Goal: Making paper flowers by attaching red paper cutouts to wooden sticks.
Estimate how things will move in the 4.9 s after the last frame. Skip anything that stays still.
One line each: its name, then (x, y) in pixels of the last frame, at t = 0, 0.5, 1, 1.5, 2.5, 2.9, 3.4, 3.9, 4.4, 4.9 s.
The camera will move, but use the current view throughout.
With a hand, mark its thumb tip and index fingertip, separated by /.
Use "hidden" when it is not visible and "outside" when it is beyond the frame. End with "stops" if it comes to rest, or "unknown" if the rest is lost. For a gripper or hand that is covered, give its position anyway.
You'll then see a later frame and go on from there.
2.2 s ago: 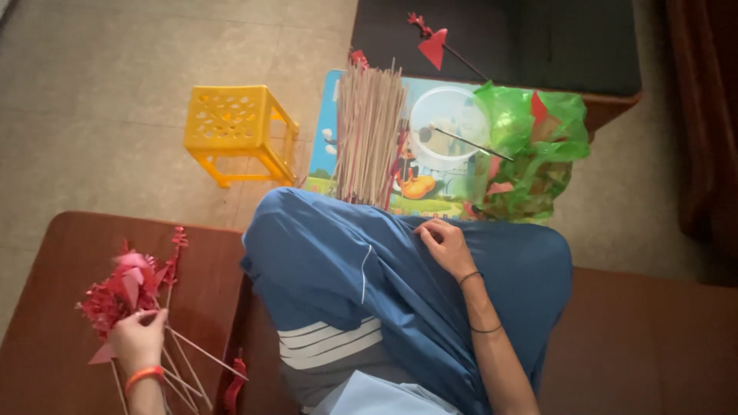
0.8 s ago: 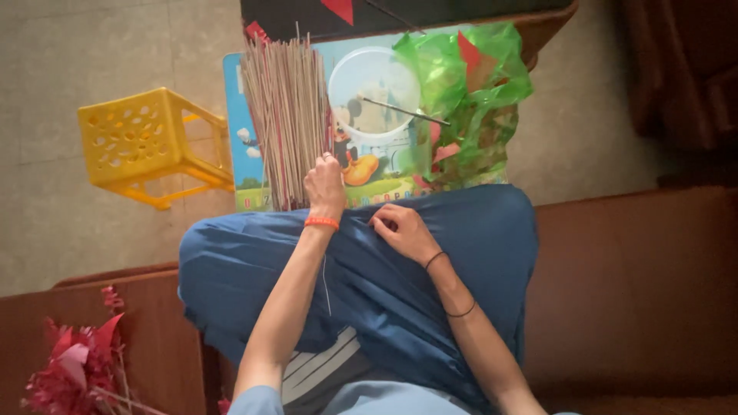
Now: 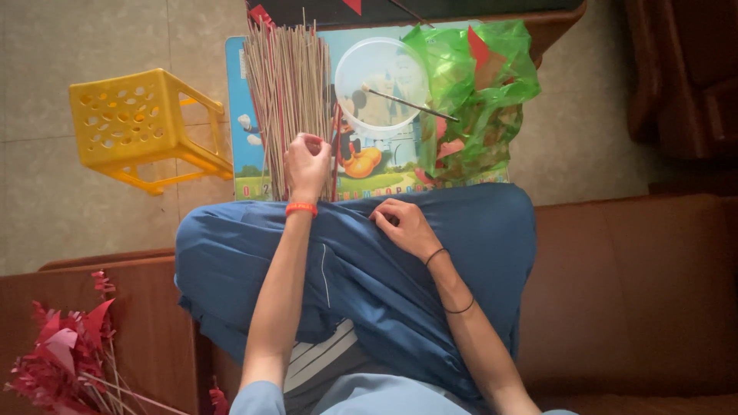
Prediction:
plain wooden stick: (306, 75) (321, 63) (362, 62) (336, 64) (317, 42) (309, 34) (297, 46) (290, 44) (328, 69) (326, 88)
red triangular paper cutout: (353, 6) (353, 6) (353, 6) (353, 6) (353, 6) (353, 6) outside outside (376, 176) (382, 163)
left hand: (324, 142)/(318, 141) (318, 125)/(322, 112) (336, 126)/(341, 133) (321, 121)/(329, 118) (300, 118)/(308, 119) (295, 134)/(305, 137) (294, 137)/(304, 136) (289, 138)/(299, 136) (304, 144)/(314, 146) (316, 158)/(324, 165)
right hand: (376, 214)/(374, 218) (375, 214)/(375, 218) (425, 176)/(412, 182) (452, 134)/(451, 122) (399, 58)/(394, 50) (335, 20)/(344, 31) (345, 42)/(350, 28) outside (397, 176)/(395, 172) (411, 163)/(416, 150)

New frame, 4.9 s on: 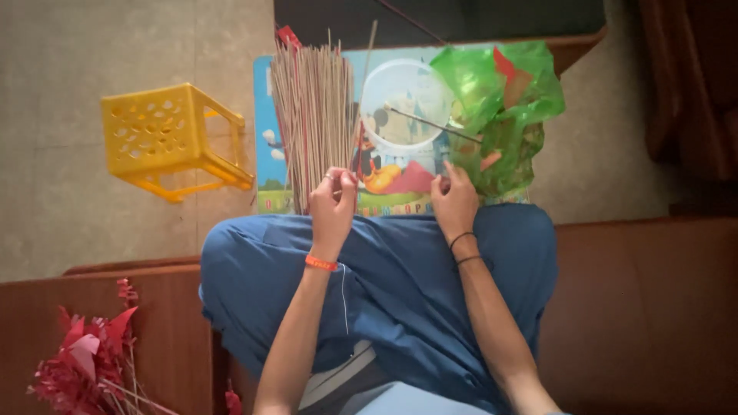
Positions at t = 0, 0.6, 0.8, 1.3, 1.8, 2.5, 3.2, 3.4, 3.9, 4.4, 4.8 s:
plain wooden stick: (361, 104) (369, 117) (367, 119) (370, 116) (378, 134) stops
red triangular paper cutout: (412, 180) (375, 148) stops
dark glue brush: (436, 126) (430, 125) (422, 131) (440, 147) (469, 160) (439, 136) (451, 124) (442, 137) (442, 144) (441, 131) (434, 145)
right hand: (439, 179)/(444, 166) (453, 128)/(452, 126) (451, 136)/(435, 136) (466, 154)/(456, 163) (490, 163)/(473, 160) (476, 163)/(459, 157) (483, 156)/(469, 146) (480, 158)/(464, 152) (480, 158)/(462, 155) (476, 156)/(459, 148) (463, 146)/(448, 144)

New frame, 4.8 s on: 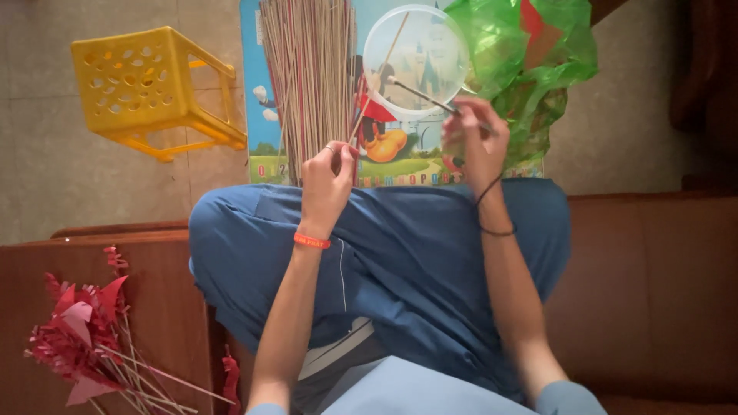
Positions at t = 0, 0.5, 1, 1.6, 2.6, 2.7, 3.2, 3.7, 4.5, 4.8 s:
plain wooden stick: (377, 84) (373, 68) (379, 79) (418, 87) (436, 124) (436, 129) (437, 138) (436, 140) (396, 155) (365, 143)
red triangular paper cutout: (376, 110) (376, 110) (368, 103) (407, 128) (497, 84) (497, 86) (501, 87) (496, 94) (498, 92) (480, 94)
dark glue brush: (442, 106) (436, 87) stops
left hand: (348, 144)/(354, 152) (346, 143)/(352, 147) (348, 147)/(353, 152) (362, 153)/(372, 154) (363, 172)/(368, 175) (362, 174)/(369, 175) (360, 179)/(367, 181) (358, 179)/(366, 179) (416, 144)/(407, 125) (442, 133)/(444, 101)
right hand: (473, 106)/(457, 102) (402, 145)/(407, 130) (403, 110)/(385, 107) (420, 142)/(427, 107) (527, 79)/(511, 77) (526, 81)/(512, 78) (531, 83)/(513, 81) (524, 87)/(504, 87) (502, 104)/(496, 96) (485, 109)/(481, 102)

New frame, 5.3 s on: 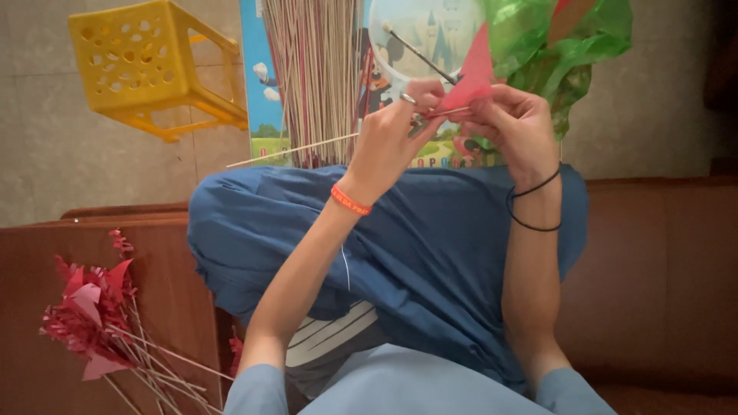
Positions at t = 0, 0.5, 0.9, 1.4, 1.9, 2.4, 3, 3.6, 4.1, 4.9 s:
plain wooden stick: (352, 136) (361, 138) (364, 126) (365, 137) (364, 144) (372, 143) (387, 143) (313, 195) (370, 261) (371, 237)
red triangular paper cutout: (470, 78) (465, 81) (459, 80) (450, 81) (437, 90) (457, 84) (472, 74) (356, 86) (392, 164) (367, 170)
left hand: (441, 118)/(437, 91) (437, 122)/(436, 109) (428, 116)/(424, 105) (430, 114)/(426, 104) (436, 122)/(429, 107) (426, 123)/(423, 115) (423, 135)/(419, 127) (325, 191)/(320, 179) (376, 270)/(363, 239) (380, 232)/(377, 210)
right hand: (478, 102)/(470, 96) (474, 104)/(464, 100) (469, 107)/(461, 100) (465, 105)/(457, 100) (461, 108)/(457, 101) (477, 107)/(476, 98) (513, 112)/(504, 89) (456, 180)/(439, 164) (414, 222)/(414, 209) (404, 220)/(399, 202)

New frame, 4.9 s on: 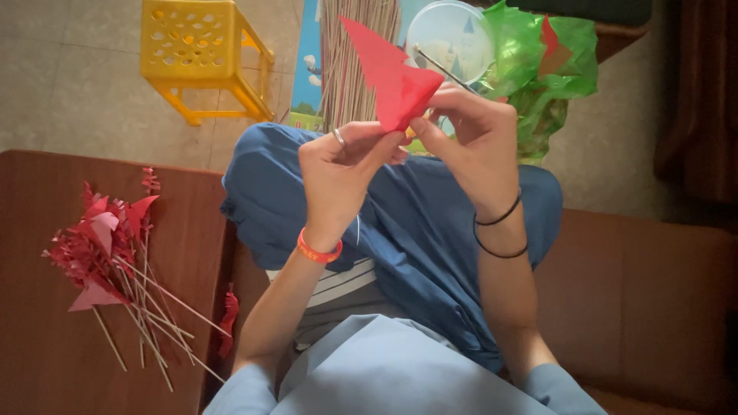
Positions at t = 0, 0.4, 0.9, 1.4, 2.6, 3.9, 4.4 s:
plain wooden stick: (386, 141) (383, 145) (384, 141) (388, 133) (395, 136) (120, 210) hidden
red triangular paper cutout: (394, 78) (391, 85) (390, 82) (396, 73) (410, 77) (132, 159) (117, 229)
left hand: (393, 140)/(393, 123) (398, 140)/(396, 122) (397, 134)/(400, 121) (402, 131)/(405, 117) (404, 137)/(407, 123) (122, 196)/(120, 188) (149, 278)/(122, 267)
right hand: (416, 124)/(415, 104) (427, 107)/(424, 94) (433, 99)/(425, 92) (443, 84)/(439, 78) (474, 71)/(461, 58) (405, 188)/(401, 168) (398, 202)/(399, 173)

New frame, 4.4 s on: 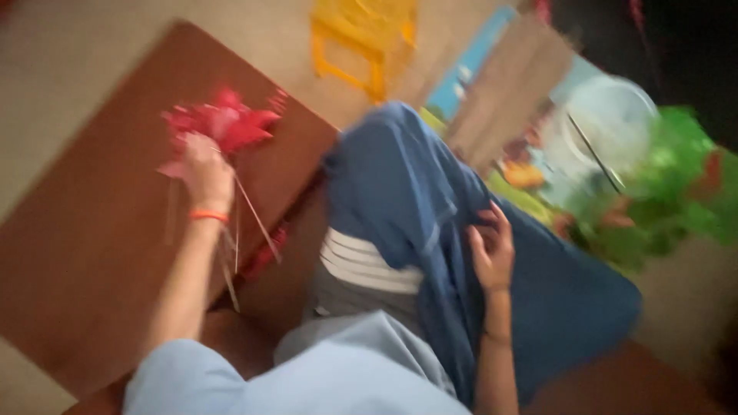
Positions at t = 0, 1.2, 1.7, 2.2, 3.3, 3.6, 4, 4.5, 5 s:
dark glue brush: (595, 153) (595, 153) (595, 153) (595, 153) (595, 153) (595, 153) (595, 153) (618, 158) (630, 131)
red-dyed wooden stick: hidden hidden (583, 66) (600, 71) (592, 85) (668, 164) (603, 127) (591, 123) (621, 135)
red fringed paper strip: hidden (642, 218) (642, 218) (630, 223) (604, 135) (556, 164) (554, 162) (540, 160) (548, 167)
left hand: (226, 161)/(211, 139) (508, 138)/(502, 134) (550, 97)/(548, 93) (562, 103)/(566, 92) (561, 121)/(577, 111) (582, 182)/(597, 156) (582, 167)/(590, 159) (563, 161)/(560, 162) (568, 173)/(568, 173)
right hand: (474, 231)/(493, 206) (480, 229)/(477, 219) (657, 234)/(659, 229) (642, 203)/(657, 201) (622, 199)/(628, 189) (577, 200)/(578, 187) (597, 185)/(604, 171) (623, 195)/(633, 181) (596, 153)/(610, 116)

